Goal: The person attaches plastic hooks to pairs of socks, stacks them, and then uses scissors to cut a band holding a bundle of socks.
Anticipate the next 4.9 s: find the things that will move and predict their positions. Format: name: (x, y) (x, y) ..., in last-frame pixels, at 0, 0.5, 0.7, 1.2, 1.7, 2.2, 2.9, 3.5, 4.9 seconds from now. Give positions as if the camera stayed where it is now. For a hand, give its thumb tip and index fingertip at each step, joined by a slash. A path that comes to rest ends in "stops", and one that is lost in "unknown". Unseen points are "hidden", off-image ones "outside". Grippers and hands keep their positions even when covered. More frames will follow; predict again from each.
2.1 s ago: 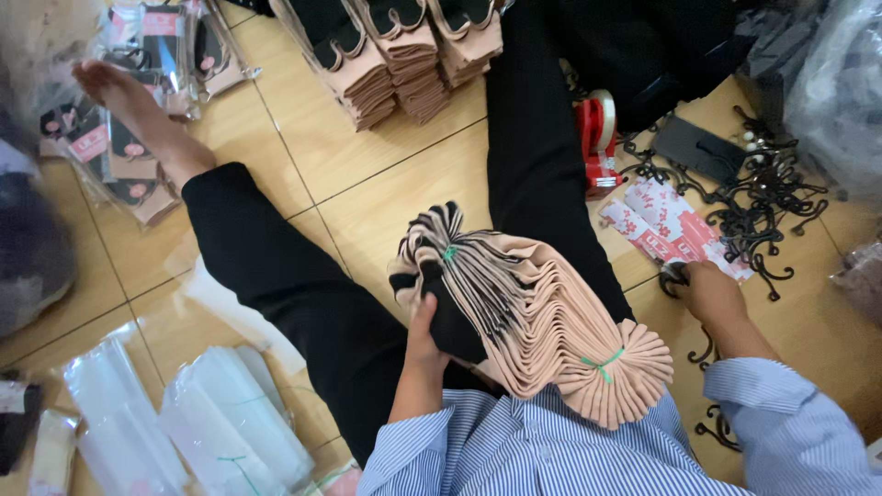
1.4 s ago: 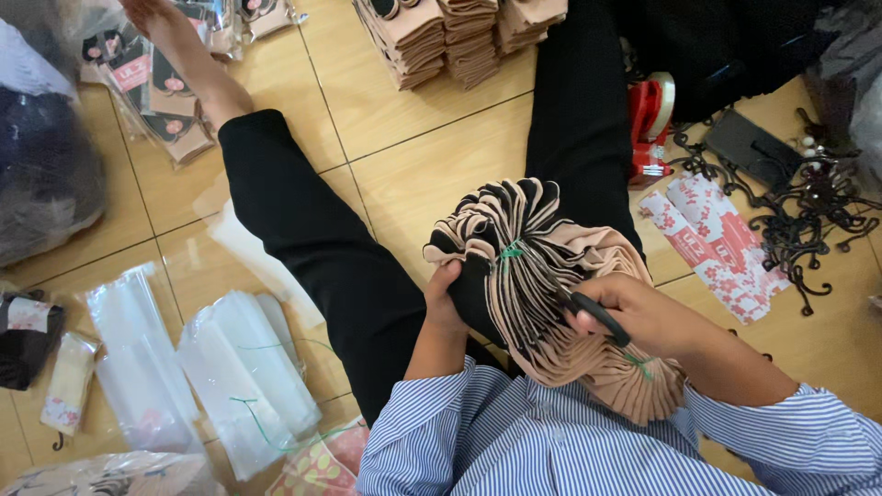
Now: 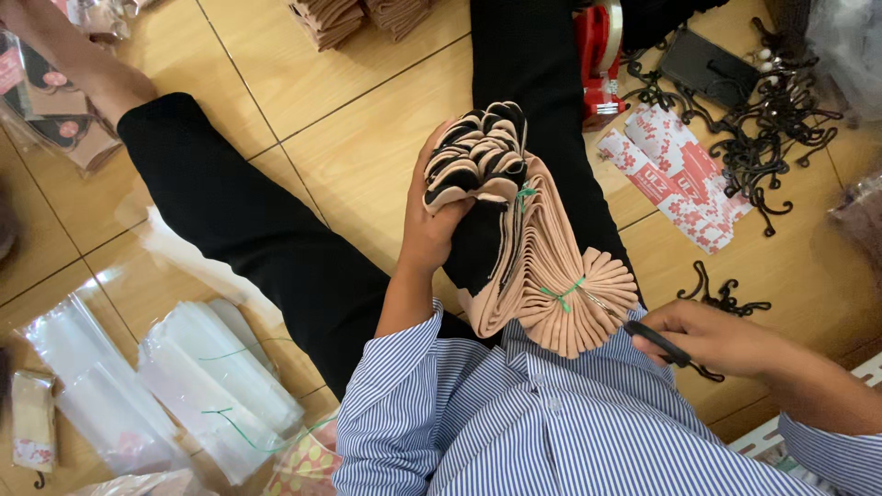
black-handled scissors: (645, 333) (617, 324) (688, 299) (677, 253) stops
bundle of beige and black socks: (524, 241) (537, 259) (528, 250) (518, 242) (516, 244) (508, 256) (454, 310) (363, 271) (411, 197)
green string tie: (561, 293) (548, 315) (537, 312) (537, 307) (529, 330) hidden hidden hidden hidden
green string tie: (525, 194) (563, 229) (513, 210) (483, 201) (489, 207) (462, 203) hidden hidden hidden
left hand: (474, 192)/(452, 124) (508, 218)/(492, 144) (465, 216)/(456, 173) (439, 210)/(444, 188) (451, 209)/(449, 198) (462, 221)/(461, 202) (411, 239)/(412, 174) (317, 255)/(288, 227) (440, 249)/(441, 222)
right hand: (632, 341)/(663, 365) (607, 336)/(649, 342) (674, 303)/(684, 311) (650, 220)/(657, 219) (540, 331)/(545, 329) (470, 196)/(473, 199) (442, 155)/(410, 101) (393, 309)/(331, 176) (377, 74)/(380, 62)

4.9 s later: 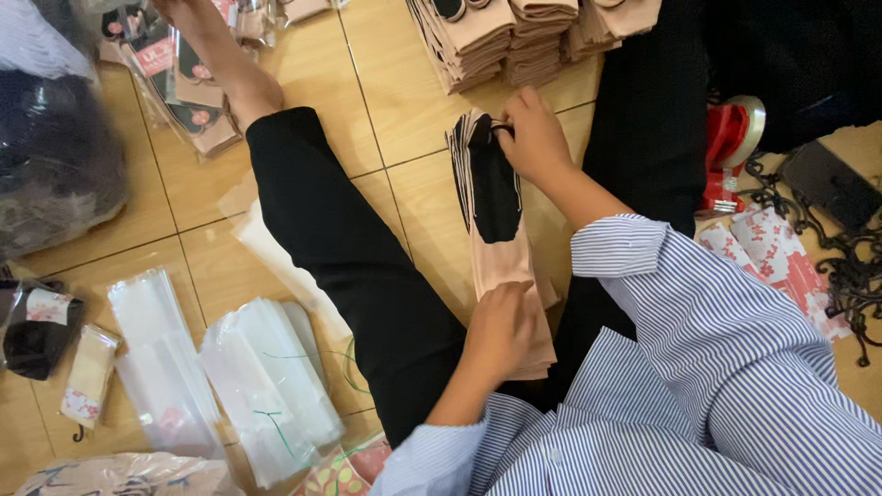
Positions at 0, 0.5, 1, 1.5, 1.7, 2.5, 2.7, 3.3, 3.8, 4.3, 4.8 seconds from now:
pair of beige and black socks: (500, 234) (507, 291) (593, 321) (643, 332) (646, 336) (651, 337) (653, 338) (693, 358) (657, 337) (571, 191) (542, 175)
black plastic hook: hidden hidden hidden hidden hidden (833, 370) (816, 354) (661, 249) (673, 235) (581, 84) (544, 103)
left hand: (525, 310)/(529, 283) (491, 236)/(492, 234) (585, 319)/(582, 292) (647, 296)/(630, 260) (652, 297)/(632, 261) (656, 300)/(638, 261) (655, 303)/(639, 265) (704, 320)/(661, 259) (665, 302)/(650, 268) (542, 193)/(492, 157) (484, 252)/(440, 228)
right hand: (500, 130)/(506, 120) (533, 333)/(521, 329) (580, 359)/(608, 281) (789, 407)/(788, 392) (790, 419)/(810, 418) (830, 370)/(840, 361) (829, 359)/(838, 357) (719, 259)/(709, 246) (712, 239)/(690, 247) (583, 221)/(590, 189) (548, 191)/(570, 159)

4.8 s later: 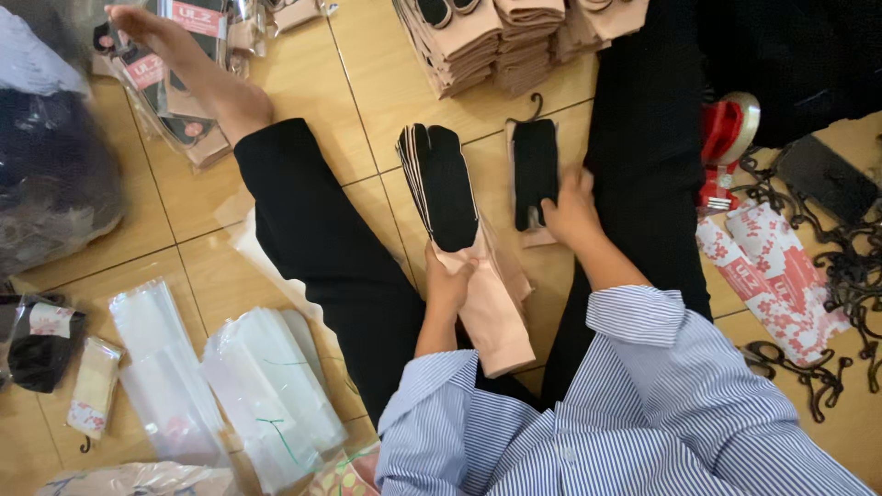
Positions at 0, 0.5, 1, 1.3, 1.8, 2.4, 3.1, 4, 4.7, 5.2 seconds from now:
pair of beige and black socks: (466, 245) (463, 230) (649, 197) (686, 251) (669, 319) (670, 321) (696, 341) (530, 181) (544, 175) (544, 175)
pair of beige and black socks: hidden hidden hidden hidden hidden hidden hidden hidden (466, 235) (679, 254)
black plastic hook: hidden hidden hidden hidden outside (861, 335) (725, 279) (536, 106) (546, 106) (546, 106)
left hand: (479, 258)/(435, 234) (482, 268)/(464, 236) (573, 328)/(570, 321) (654, 395)/(628, 367) (656, 240)/(662, 241) (674, 274)/(646, 271) (711, 296)/(688, 271) (492, 239)/(474, 215) (466, 271)/(441, 249) (631, 379)/(622, 373)
right hand: (541, 195)/(562, 162) (441, 141)/(436, 129) (741, 33)/(736, 38) (728, 91)/(723, 85) (673, 384)/(657, 375) (844, 336)/(862, 331) (713, 245)/(701, 243) (543, 200)/(556, 176) (448, 178)/(444, 174) (718, 94)/(709, 84)

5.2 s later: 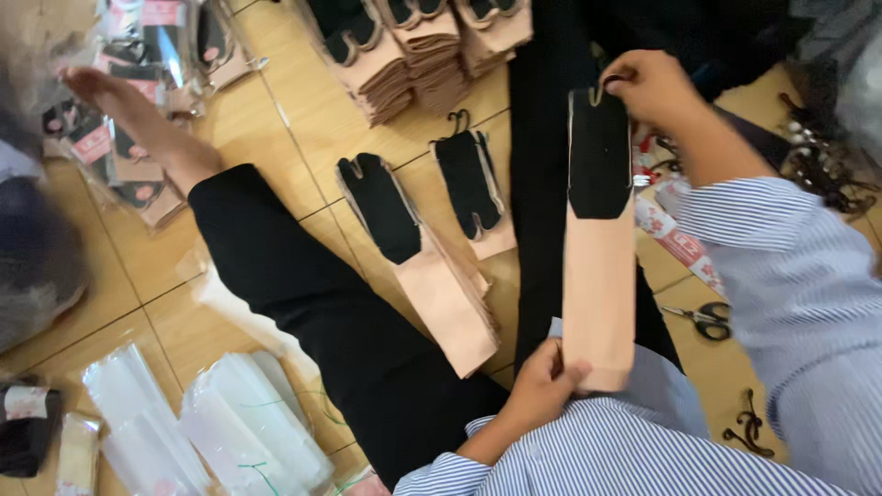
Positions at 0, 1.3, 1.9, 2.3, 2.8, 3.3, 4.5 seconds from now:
pair of beige and black socks: (601, 231) (596, 292) (607, 306) (519, 233) (466, 178) (473, 171) (473, 171)
pair of beige and black socks: hidden hidden hidden hidden hidden (424, 247) (582, 293)
black plastic hook: hidden (778, 318) (596, 236) (505, 148) (453, 109) stops
left hand: (579, 357)/(574, 353) (601, 240)/(578, 246) (609, 258)/(598, 245) (499, 210)/(488, 189) (447, 280)/(444, 268) (429, 291)/(410, 274) (570, 220)/(569, 228)
right hand: (610, 82)/(601, 74) (771, 306)/(774, 311) (629, 219)/(615, 224) (536, 255)/(547, 207) (463, 180)/(466, 143) (377, 187)/(370, 180) (622, 362)/(604, 348)

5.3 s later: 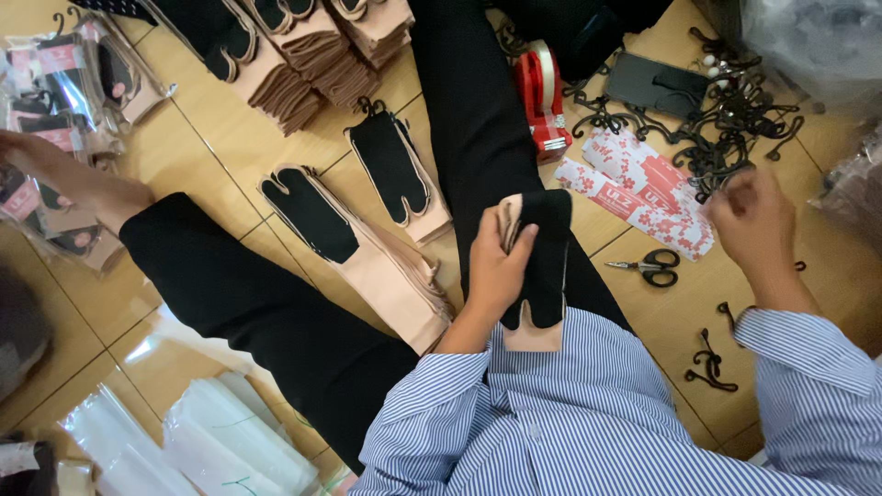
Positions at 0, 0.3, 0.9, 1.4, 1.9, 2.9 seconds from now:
pair of beige and black socks: (536, 270) (544, 280) (440, 219) (395, 154) stops
pair of beige and black socks: hidden hidden hidden (352, 252) (337, 276) (519, 271)
black plastic hook: (717, 186) (502, 215) (411, 137) (365, 90) stops
left hand: (531, 227)/(515, 227) (540, 236)/(530, 222) (409, 204)/(393, 191) (399, 276)/(394, 266) (351, 270)/(334, 255) (485, 216)/(493, 220)
right hand: (716, 200)/(727, 193) (503, 195)/(493, 186) (456, 235)/(458, 185) (339, 178)/(326, 155) (313, 235)/(300, 232) (550, 328)/(532, 317)

